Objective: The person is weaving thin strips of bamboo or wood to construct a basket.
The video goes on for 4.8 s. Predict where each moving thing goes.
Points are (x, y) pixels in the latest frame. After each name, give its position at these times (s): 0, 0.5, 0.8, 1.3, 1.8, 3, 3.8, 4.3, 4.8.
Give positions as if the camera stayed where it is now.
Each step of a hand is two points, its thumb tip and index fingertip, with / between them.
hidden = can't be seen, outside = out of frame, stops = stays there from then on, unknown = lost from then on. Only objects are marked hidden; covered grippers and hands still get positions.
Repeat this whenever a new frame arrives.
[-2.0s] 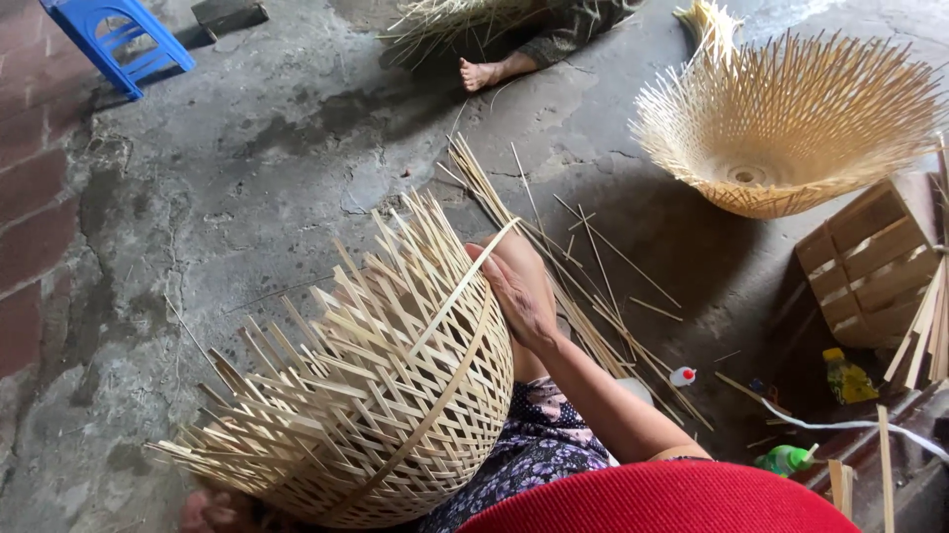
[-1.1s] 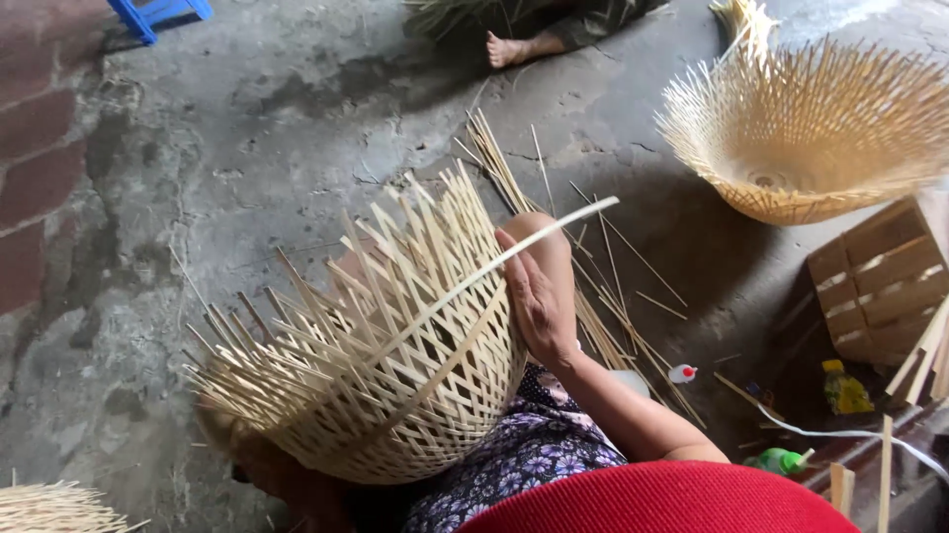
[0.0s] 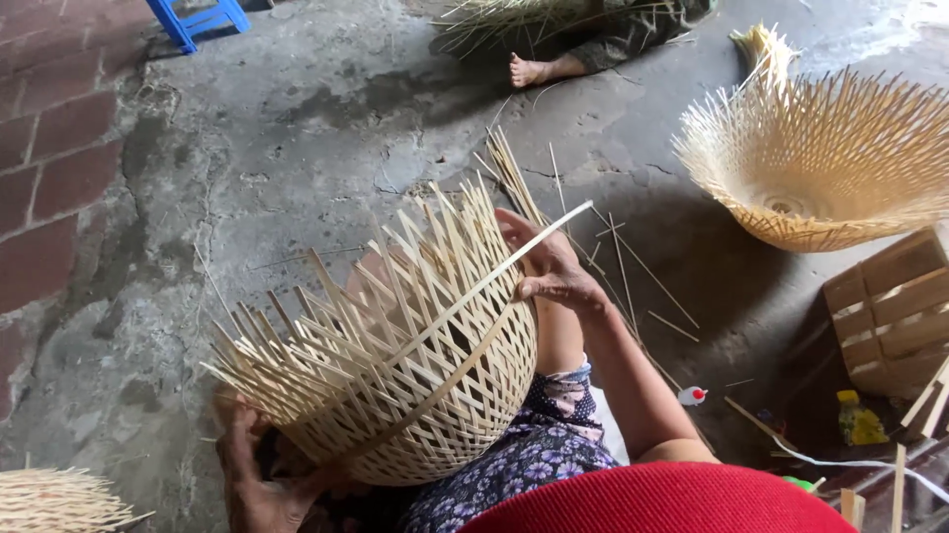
unfinished woven bamboo basket: (397, 355) (406, 341) (418, 322) (414, 324) (409, 327) (394, 348) (404, 336) stops
long thin bamboo strip: (497, 272) (498, 272) (503, 257) (475, 282) (480, 281) (466, 292) (474, 276) (472, 288) (470, 277)
left hand: (333, 459)/(236, 398) (334, 438)/(239, 389) (348, 425)/(252, 375) (429, 413)/(344, 364) (422, 412)/(313, 348) (332, 412)/(293, 429) (356, 371)/(341, 387) (359, 385)/(336, 402) (360, 376)/(338, 398)
right hand: (524, 297)/(501, 214) (523, 281)/(506, 209) (521, 264)/(518, 190) (532, 266)/(514, 194) (530, 266)/(517, 193) (515, 249)/(525, 260) (522, 227)/(527, 248) (505, 249)/(503, 253) (492, 246)/(506, 270)

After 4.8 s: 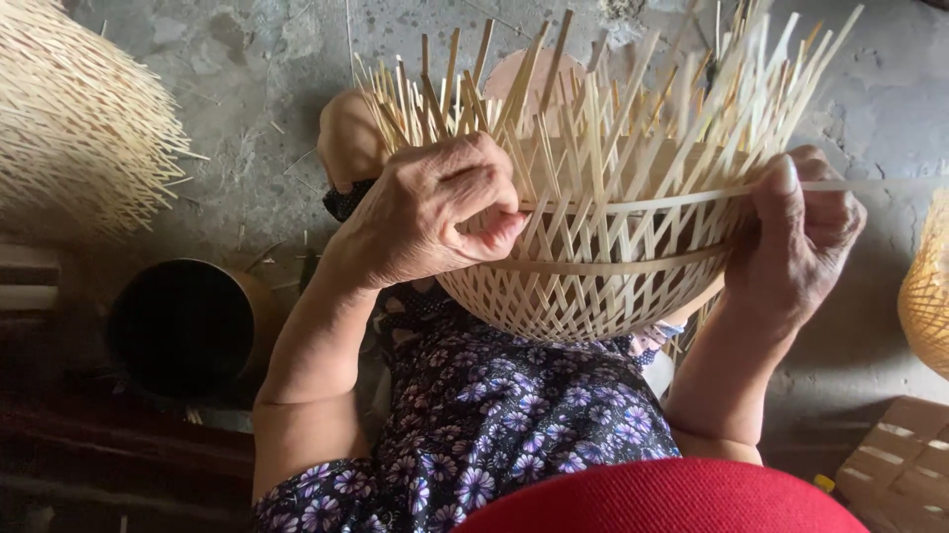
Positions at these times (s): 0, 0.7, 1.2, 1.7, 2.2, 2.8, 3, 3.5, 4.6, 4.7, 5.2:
unfinished woven bamboo basket: (586, 200) (584, 189) (590, 188) (592, 192) (596, 192) (581, 187) (603, 188) (602, 184) (618, 178) (612, 181) (629, 175)
long thin bamboo strip: (741, 190) (832, 211) (841, 255) (850, 269) (805, 247) (823, 201) (825, 186) (884, 197) (880, 171) (890, 167) (833, 163)
left hand: (519, 208)/(492, 216) (589, 226)/(607, 196) (606, 229)/(609, 214) (600, 227)/(601, 216) (611, 223)/(592, 222) (594, 211)/(599, 193) (607, 220)/(609, 197) (597, 209)/(601, 192) (607, 208)/(612, 189) (603, 204)/(611, 187) (604, 197)/(610, 180)
right hand: (778, 170)/(757, 208) (683, 205)/(706, 183) (636, 203)/(682, 200) (610, 213)/(648, 195) (751, 253)/(748, 215) (733, 167)/(757, 161) (781, 211)/(796, 200) (739, 178)/(759, 132) (787, 169)/(811, 144) (796, 157)/(826, 125) (813, 205)/(857, 167)

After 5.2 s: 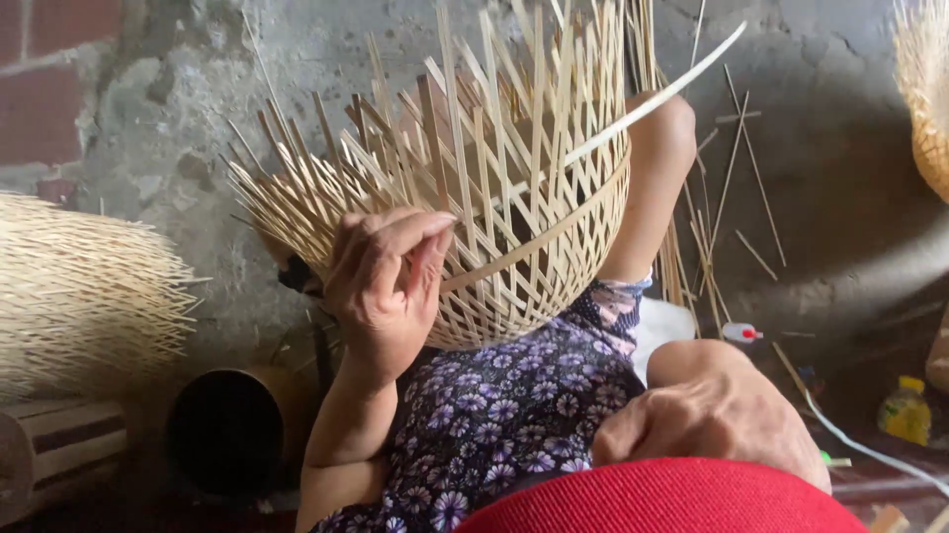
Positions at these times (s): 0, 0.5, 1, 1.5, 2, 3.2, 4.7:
unfinished woven bamboo basket: (460, 204) (452, 213) (450, 216) (441, 221) (437, 224) (442, 220) (406, 244)
long thin bamboo strip: (630, 118) (605, 131) (661, 86) (583, 132) (564, 128) (624, 118) (528, 183)
left hand: (452, 229)/(438, 219) (467, 242)/(452, 222) (468, 241)/(461, 221) (472, 242)/(465, 218) (469, 241)/(463, 219) (482, 239)/(457, 232) (362, 281)/(315, 282)
right hand: (645, 157)/(666, 107) (563, 163)/(565, 138) (530, 147)/(528, 140) (539, 177)/(551, 165) (516, 182)/(520, 166) (458, 214)/(459, 179) (654, 143)/(744, 60)

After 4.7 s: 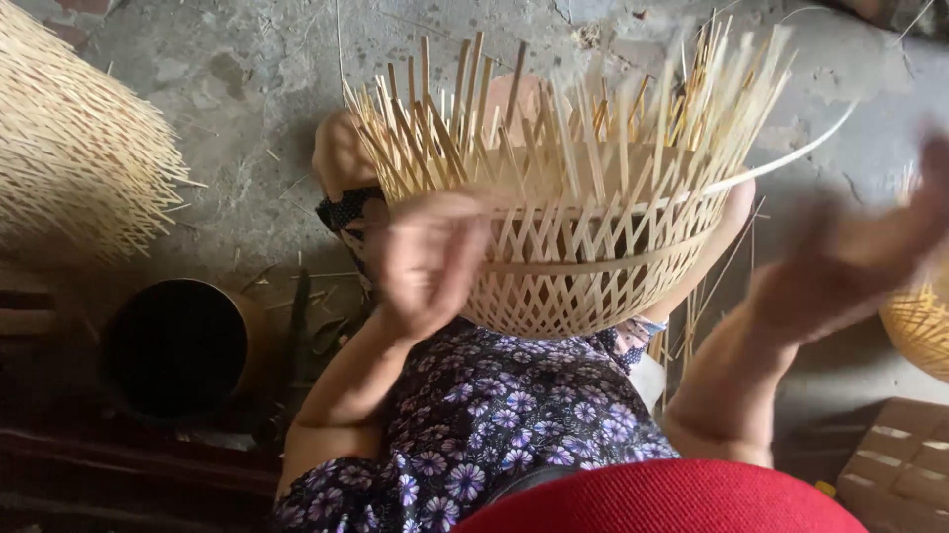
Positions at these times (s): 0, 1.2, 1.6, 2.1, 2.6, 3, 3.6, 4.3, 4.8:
unfinished woven bamboo basket: (556, 200) (568, 194) (577, 191) (567, 190) (576, 195) (569, 194) (565, 194) (575, 192) (580, 179)
long thin bamboo strip: (727, 184) (770, 182) (806, 187) (821, 211) (826, 249) (824, 248) (811, 251) (791, 189) (809, 167)
left hand: (479, 222)/(460, 202) (469, 208)/(454, 190) (585, 235)/(580, 198) (593, 224)/(600, 188) (598, 219)/(594, 201) (591, 219)/(593, 204) (590, 216)/(581, 206) (596, 214)/(599, 196) (590, 199)/(596, 186)
right hand: (795, 196)/(907, 154) (794, 202)/(768, 163) (788, 179)/(778, 175) (690, 220)/(722, 181) (639, 191)/(714, 114) (618, 181)/(658, 129) (648, 197)/(673, 181) (741, 181)/(769, 154) (877, 516)/(895, 470)

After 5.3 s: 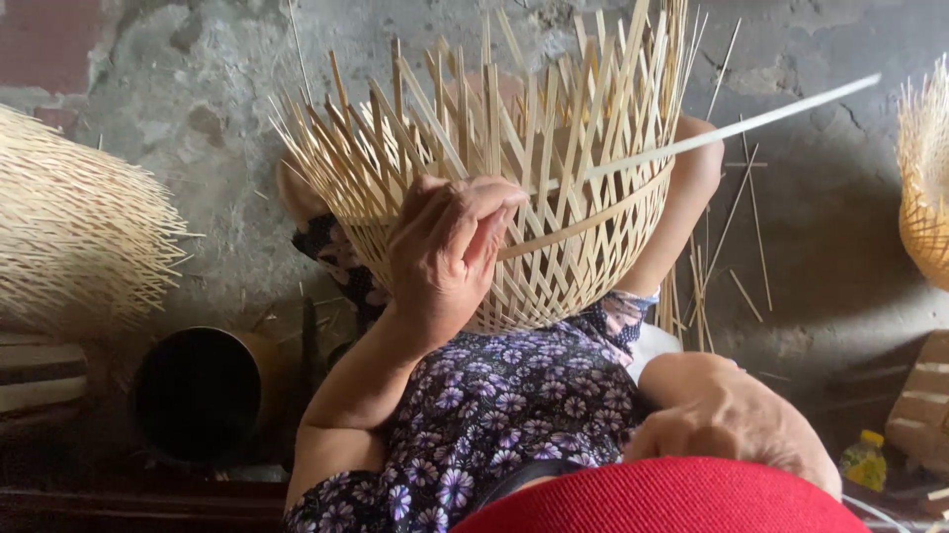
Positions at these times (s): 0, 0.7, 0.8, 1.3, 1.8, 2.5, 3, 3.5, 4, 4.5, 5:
long thin bamboo strip: (704, 138) (733, 129) (732, 129) (740, 109) (730, 134) (750, 125) (740, 108) (710, 135) (694, 145) (684, 147) (670, 153)
left hand: (518, 203)/(516, 190) (513, 211)/(510, 203) (511, 210)/(512, 198) (515, 211)/(513, 197) (511, 206)/(511, 205) (525, 211)/(487, 159) (527, 212)/(488, 148) (512, 209)/(467, 132) (514, 211)/(491, 194) (488, 229)/(455, 220) (490, 261)/(435, 216)

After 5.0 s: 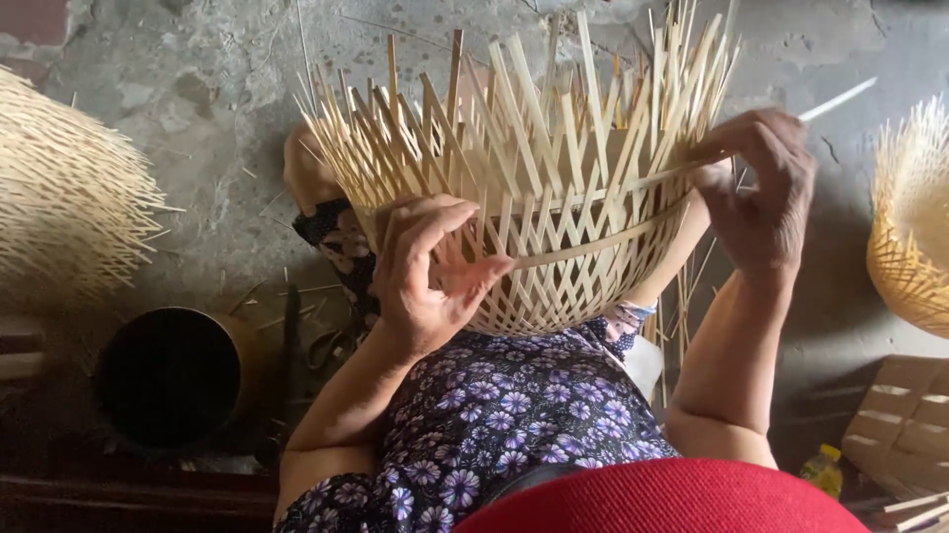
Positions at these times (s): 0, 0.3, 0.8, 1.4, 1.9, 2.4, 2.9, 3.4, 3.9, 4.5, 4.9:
unfinished woven bamboo basket: (526, 185) (528, 195) (518, 187) (535, 189) (528, 192) (533, 196) (526, 198) (510, 201) (527, 188) (534, 191) (528, 185)
long thin bamboo strip: (690, 166) (651, 179) (636, 163) (650, 175) (719, 165) (749, 231) (743, 246) (700, 188) (686, 169) (776, 214) (758, 181)
left hand: (507, 257)/(459, 207) (501, 260)/(452, 208) (451, 228)/(445, 205) (335, 216)/(338, 183) (354, 206)/(339, 169) (530, 224)/(526, 203) (535, 227)/(521, 218) (530, 218)/(515, 212) (520, 219)/(518, 198) (540, 218)/(537, 197) (538, 221)/(552, 200)
right hand: (694, 153)/(711, 149) (689, 160)/(695, 175) (675, 139)/(693, 153) (699, 176)/(700, 139) (710, 194)/(720, 148) (610, 178)/(622, 148) (531, 183)/(568, 122) (651, 216)/(638, 173) (633, 196)/(656, 185) (582, 170)/(624, 115) (664, 202)/(668, 186)

